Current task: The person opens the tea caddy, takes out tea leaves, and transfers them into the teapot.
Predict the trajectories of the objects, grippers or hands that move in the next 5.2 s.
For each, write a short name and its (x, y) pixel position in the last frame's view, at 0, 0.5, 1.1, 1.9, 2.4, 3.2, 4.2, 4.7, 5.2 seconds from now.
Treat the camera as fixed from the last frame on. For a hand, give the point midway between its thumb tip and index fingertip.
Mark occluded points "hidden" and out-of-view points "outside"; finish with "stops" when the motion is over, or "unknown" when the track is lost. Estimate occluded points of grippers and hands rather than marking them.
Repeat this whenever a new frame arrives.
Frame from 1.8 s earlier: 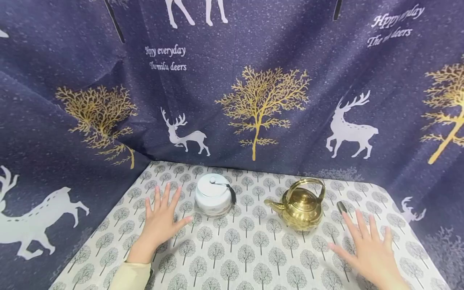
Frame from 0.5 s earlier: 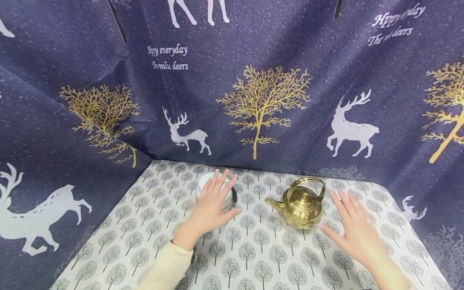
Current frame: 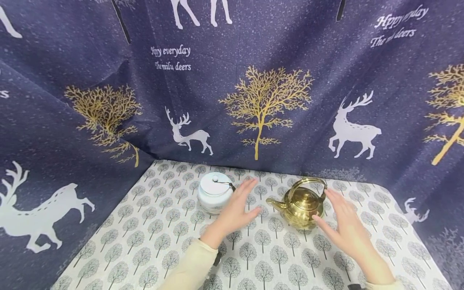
left hand: (259, 194) (267, 194) (273, 201) (280, 206) stops
right hand: (320, 204) (316, 197) (309, 193) stops

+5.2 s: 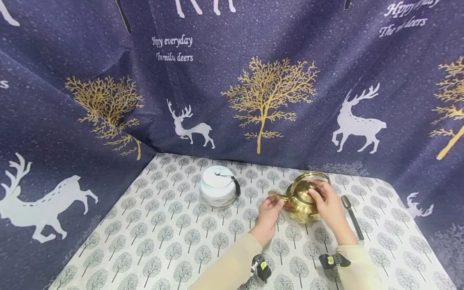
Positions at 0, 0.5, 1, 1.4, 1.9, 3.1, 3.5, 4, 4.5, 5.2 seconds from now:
brass teapot lid: (306, 190) (305, 191) (305, 191) (305, 191) (306, 191) (312, 194) (330, 209) (334, 231) (333, 238) (332, 242)
right hand: (310, 186) (309, 189) (309, 189) (311, 187) (311, 187) (319, 191) (336, 205) (339, 228) (337, 233) (333, 237)

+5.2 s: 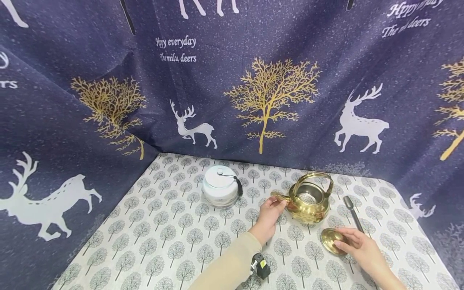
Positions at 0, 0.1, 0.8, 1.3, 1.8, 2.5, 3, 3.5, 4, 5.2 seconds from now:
white tea caddy lid with tassel: (220, 176) (220, 176) (220, 176) (220, 176) (220, 176) (220, 176) (220, 176) (221, 176) (222, 176) (208, 162)
left hand: (285, 201) (285, 201) (282, 201) (269, 198) (247, 184) (211, 160) (214, 165) (220, 170) (221, 171) (202, 156)
right hand: (335, 237) (335, 236) (340, 219) (312, 200) (282, 182) (247, 179) (237, 185) (233, 187) stops

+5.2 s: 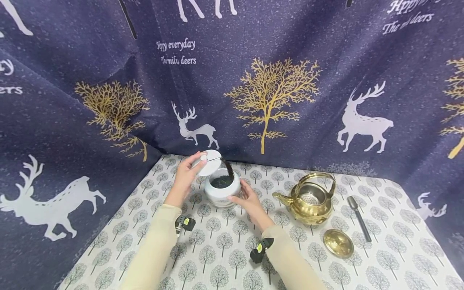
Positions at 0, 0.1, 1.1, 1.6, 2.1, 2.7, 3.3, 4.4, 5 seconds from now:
white tea caddy lid with tassel: (209, 163) (206, 162) (177, 177) (184, 193) (189, 196) (192, 199) stops
left hand: (203, 157) (200, 157) (173, 173) (182, 189) (187, 193) (189, 196) (190, 194) (196, 185) (197, 182)

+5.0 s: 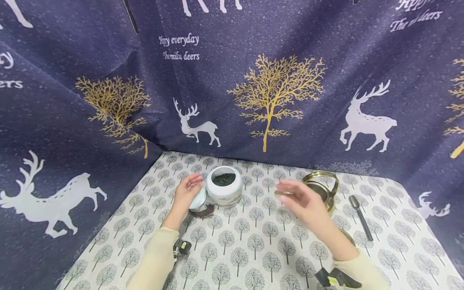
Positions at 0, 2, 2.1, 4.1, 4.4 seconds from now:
dark-handled tea scoop: (362, 217) (362, 217) (362, 217) hidden (385, 193)
left hand: (199, 180) (211, 180) stops
right hand: (280, 192) (366, 217) (363, 220) unknown

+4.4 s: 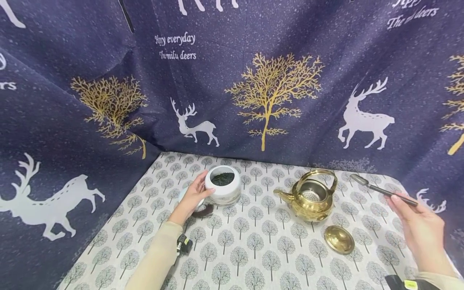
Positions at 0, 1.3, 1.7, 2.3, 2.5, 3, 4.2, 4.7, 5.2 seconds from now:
dark-handled tea scoop: (384, 191) (307, 156) (281, 155) (250, 159) (242, 161) (234, 171) (229, 172) (224, 175) (224, 175)
right hand: (397, 196) (320, 159) (291, 156) (256, 156) (248, 159) (235, 168) (226, 175) (221, 178) (221, 176)

